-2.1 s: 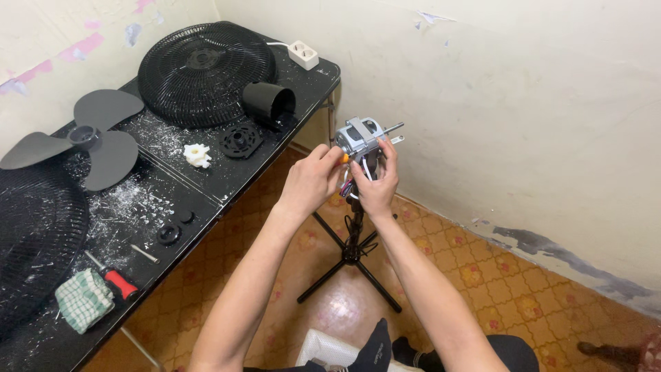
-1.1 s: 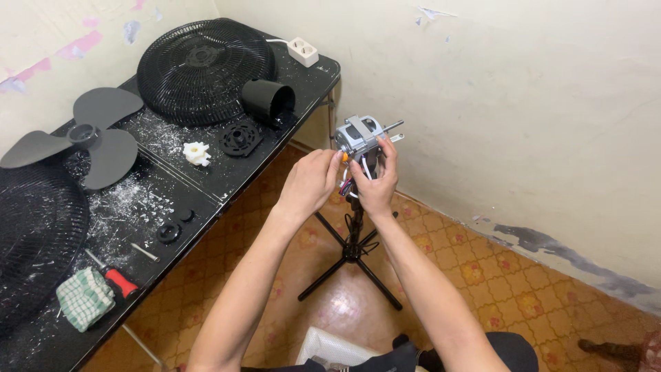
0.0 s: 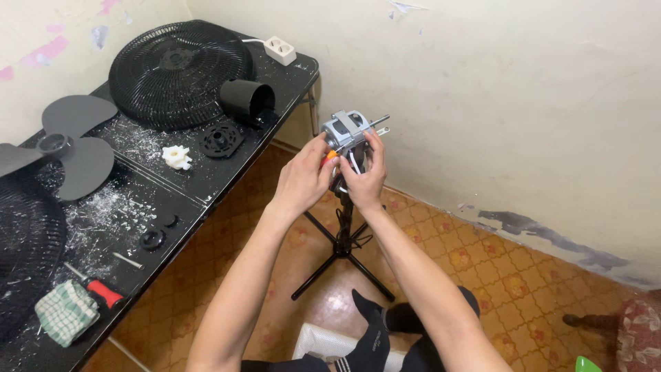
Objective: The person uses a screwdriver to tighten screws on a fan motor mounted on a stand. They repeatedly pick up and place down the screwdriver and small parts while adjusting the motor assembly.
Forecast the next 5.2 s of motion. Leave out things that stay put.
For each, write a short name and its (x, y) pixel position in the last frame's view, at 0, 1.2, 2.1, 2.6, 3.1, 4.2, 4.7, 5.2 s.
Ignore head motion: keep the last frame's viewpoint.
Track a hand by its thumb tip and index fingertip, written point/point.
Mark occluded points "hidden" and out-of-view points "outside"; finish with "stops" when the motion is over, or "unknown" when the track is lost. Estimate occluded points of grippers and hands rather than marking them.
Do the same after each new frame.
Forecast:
orange and red screwdriver: (332, 155) (372, 138) (378, 146) (382, 146) (382, 144) (362, 147) (355, 149) (306, 134)
silver fan motor: (347, 129) (392, 123) (395, 124) (397, 127) (396, 127) (379, 127) (368, 126) (324, 111)
left hand: (335, 161)/(328, 139) (382, 140)/(371, 140) (379, 152)/(375, 143) (385, 152)/(379, 142) (381, 150)/(376, 142) (361, 154)/(357, 146) (354, 155)/(351, 145) (303, 145)/(301, 129)
right hand: (343, 159)/(366, 133) (384, 149)/(410, 129) (384, 150)/(415, 129) (386, 153)/(417, 131) (385, 153)/(416, 133) (369, 151)/(398, 132) (361, 152)/(389, 129) (321, 138)/(344, 115)

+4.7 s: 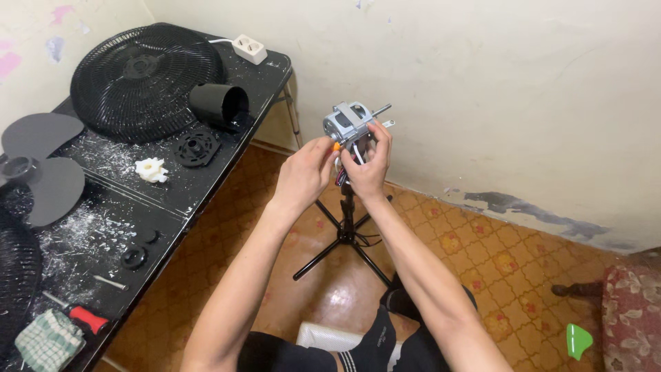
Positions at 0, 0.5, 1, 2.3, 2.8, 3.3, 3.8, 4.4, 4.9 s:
orange and red screwdriver: (336, 147) (285, 135) (286, 128) (288, 129) stops
silver fan motor: (348, 122) (303, 110) stops
left hand: (335, 153)/(332, 143) (282, 147)/(280, 130) (281, 139)/(282, 123) (285, 130)/(281, 133) (284, 130)/(280, 134) (286, 129)/(279, 134) (292, 128)/(291, 134) (292, 129)/(288, 141) (292, 133)/(287, 139)
right hand: (344, 149)/(369, 124) (302, 137)/(323, 112) stops

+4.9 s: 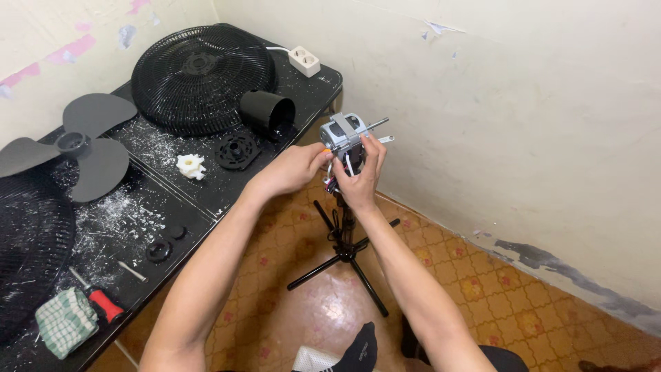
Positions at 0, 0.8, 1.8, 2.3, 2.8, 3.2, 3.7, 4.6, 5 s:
orange and red screwdriver: (327, 152) (324, 156) (330, 158) (332, 157) (302, 157) (310, 155) (317, 162) (313, 166) (336, 158)
silver fan motor: (344, 133) (345, 135) (345, 136) (348, 136) (344, 137) (344, 138) (364, 140) (363, 145) (364, 145)
left hand: (329, 155)/(322, 159) (329, 152)/(319, 169) (338, 152)/(325, 170) (338, 161)/(321, 157) (311, 164)/(296, 162) (317, 168)/(310, 152) (331, 176)/(324, 156) (330, 171)/(327, 164) (364, 174)/(332, 136)
right hand: (337, 159)/(364, 135) (339, 162)/(365, 136) (341, 164)/(367, 138) (339, 164)/(368, 138) (336, 164)/(364, 135) (349, 147)/(362, 138) (382, 133)/(377, 123) (393, 176)/(397, 159) (390, 182)/(402, 150)

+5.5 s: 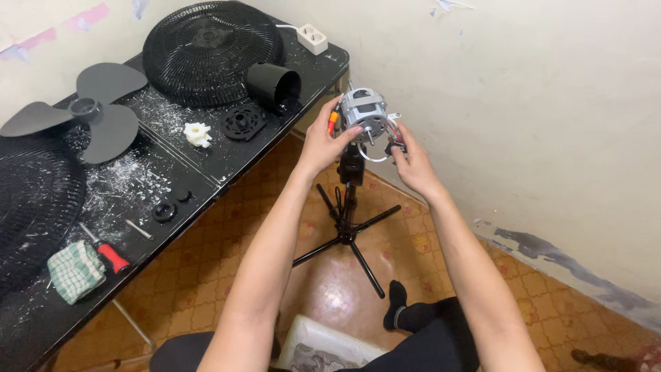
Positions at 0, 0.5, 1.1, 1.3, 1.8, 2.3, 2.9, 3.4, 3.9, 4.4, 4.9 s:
orange and red screwdriver: (334, 118) (334, 122) (308, 139) (284, 149) (185, 186) (114, 243) (123, 246) stops
left hand: (361, 132)/(341, 97) (360, 137)/(342, 101) (303, 127)/(309, 118) (283, 143)/(285, 130) (185, 183)/(166, 160) (114, 239)/(88, 221) (120, 237)/(106, 229) (112, 189)/(114, 181) (129, 178)/(131, 176) (127, 174)/(133, 174) (139, 179)/(139, 175)
right hand: (394, 148)/(397, 121) (396, 154)/(397, 128) (345, 158)/(339, 144) (292, 173)/(294, 152) (203, 218)/(195, 190) (217, 206)/(210, 192) (212, 190)/(207, 180) (170, 166)/(163, 162) (146, 169)/(140, 165) (145, 175)/(138, 168) (162, 166)/(155, 161)

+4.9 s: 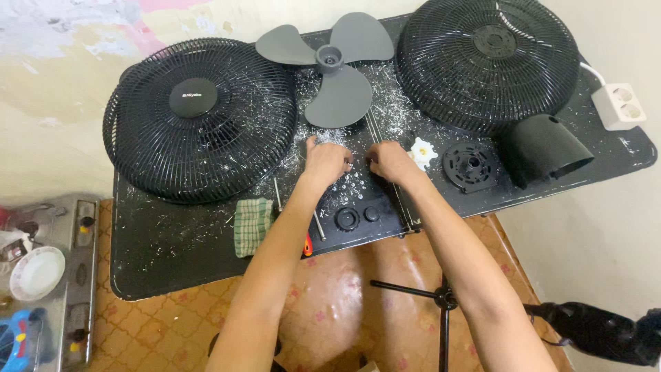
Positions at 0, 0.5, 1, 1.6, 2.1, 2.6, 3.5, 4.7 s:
small silver bolt: hidden hidden (424, 187) (520, 311) outside outside outside outside
small silver nut: hidden hidden (405, 145) (518, 265) (568, 363) outside hidden hidden
left hand: (348, 168)/(350, 163) (350, 165)/(350, 163) (392, 146)/(402, 141) (512, 258)/(526, 248) (537, 316)/(613, 337) (574, 348)/outside (597, 338)/(626, 336) outside
right hand: (373, 166)/(370, 156) (381, 170)/(381, 161) (435, 182)/(432, 177) (528, 321)/(534, 312) outside outside outside outside

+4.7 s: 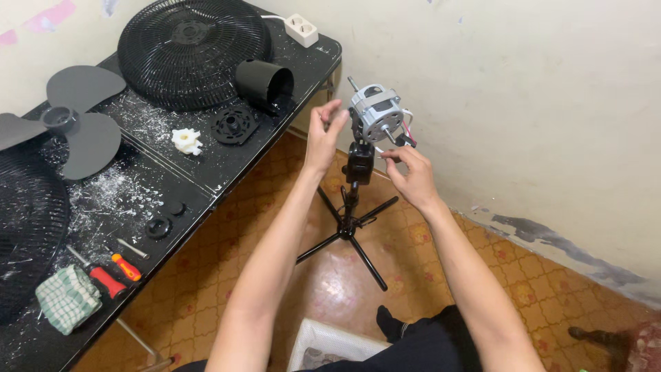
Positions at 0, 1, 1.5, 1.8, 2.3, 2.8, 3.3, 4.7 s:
small silver bolt: (379, 151) (383, 135) (383, 138) (380, 138) (379, 136) (373, 139) (373, 145) (270, 190)
left hand: (338, 116)/(334, 117) (394, 116)/(351, 113) (394, 116)/(351, 115) (389, 117)/(349, 118) (337, 125)/(350, 125) (344, 141)/(350, 135) (342, 147)/(346, 140) (220, 168)/(227, 168)
right hand: (388, 161)/(385, 155) (389, 139)/(393, 138) (387, 139)/(389, 140) (379, 138)/(378, 138) (384, 139)/(389, 138) (382, 141)/(384, 136) (379, 147)/(380, 142) (277, 191)/(273, 186)

